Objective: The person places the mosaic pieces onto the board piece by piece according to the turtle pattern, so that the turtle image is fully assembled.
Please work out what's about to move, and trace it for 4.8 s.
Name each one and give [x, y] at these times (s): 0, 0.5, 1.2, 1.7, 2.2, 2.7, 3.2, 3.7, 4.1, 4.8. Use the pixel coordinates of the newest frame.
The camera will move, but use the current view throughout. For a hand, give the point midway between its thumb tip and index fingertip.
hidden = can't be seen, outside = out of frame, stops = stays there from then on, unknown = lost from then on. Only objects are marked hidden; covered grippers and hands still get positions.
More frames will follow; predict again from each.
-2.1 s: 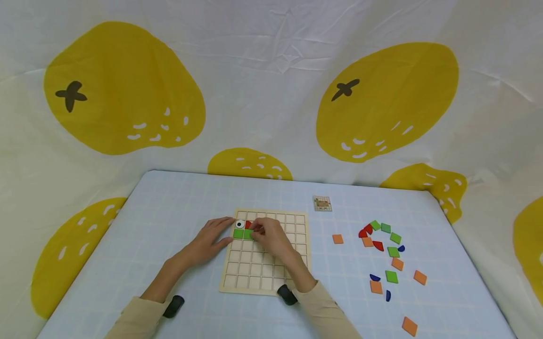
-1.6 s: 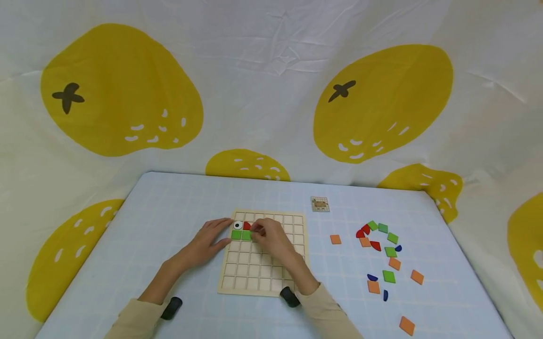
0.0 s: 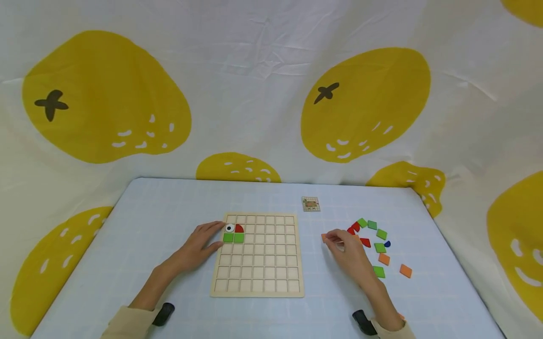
green square tile: [379, 271] [379, 270] [379, 269] [374, 269] [360, 257] [338, 245] [317, 239] [294, 236] [276, 238] [251, 243]
right hand: [325, 241] [354, 252] [373, 269] [371, 269] [359, 260] [338, 248] [316, 241] [294, 238] [274, 239] [249, 244]

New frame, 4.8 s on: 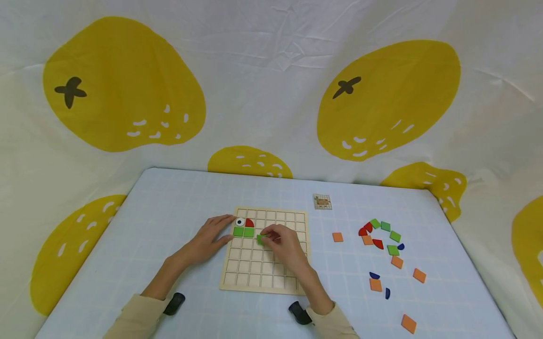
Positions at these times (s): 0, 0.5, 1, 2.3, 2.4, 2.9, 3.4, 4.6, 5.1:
green square tile: [261, 239] [248, 242] stops
right hand: [260, 240] [248, 244] [245, 244] [283, 238] [289, 238] [315, 234] [346, 230] [359, 232] [356, 232]

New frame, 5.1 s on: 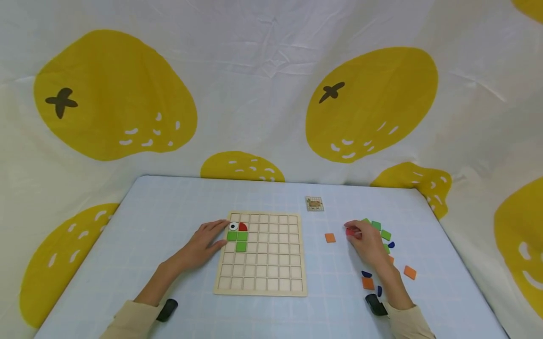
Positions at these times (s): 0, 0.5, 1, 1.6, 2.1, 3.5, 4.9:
red quarter-circle tile: [350, 232] [347, 232] [337, 229] [313, 230] [293, 231] [243, 248] [239, 257]
right hand: [347, 232] [346, 232] [333, 233] [309, 235] [289, 236] [241, 250] [245, 258]

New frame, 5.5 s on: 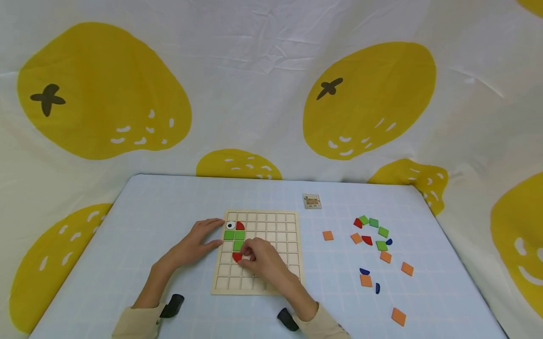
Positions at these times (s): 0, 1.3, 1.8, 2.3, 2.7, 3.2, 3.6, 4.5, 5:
orange square tile: [327, 235] hidden [328, 235] [327, 236] [325, 237] [321, 235] [312, 233] [279, 235] [263, 239]
right hand: [237, 263] [315, 231] [324, 234] [323, 238] [323, 240] [318, 237] [309, 235] [276, 236] [260, 239]

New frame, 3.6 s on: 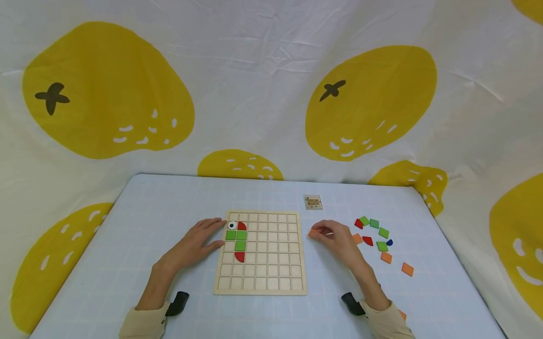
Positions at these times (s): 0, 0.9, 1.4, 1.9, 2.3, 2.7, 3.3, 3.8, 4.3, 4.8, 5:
orange square tile: [313, 234] [281, 235] [265, 239] [254, 243] [250, 246] stops
right hand: [311, 235] [278, 236] [262, 239] [251, 242] [246, 246] [248, 245] [249, 245] [269, 244] [298, 241] [328, 237] [340, 235]

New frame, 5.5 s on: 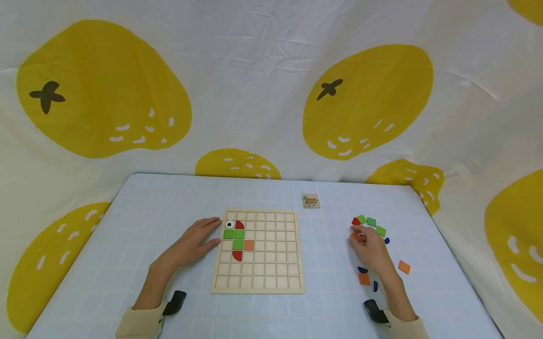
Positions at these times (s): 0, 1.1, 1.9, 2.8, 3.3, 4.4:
orange square tile: [355, 236] [349, 237] [333, 234] [294, 231] [273, 235] [248, 253]
right hand: [350, 236] [349, 239] [332, 234] [294, 232] [273, 237] [247, 255]

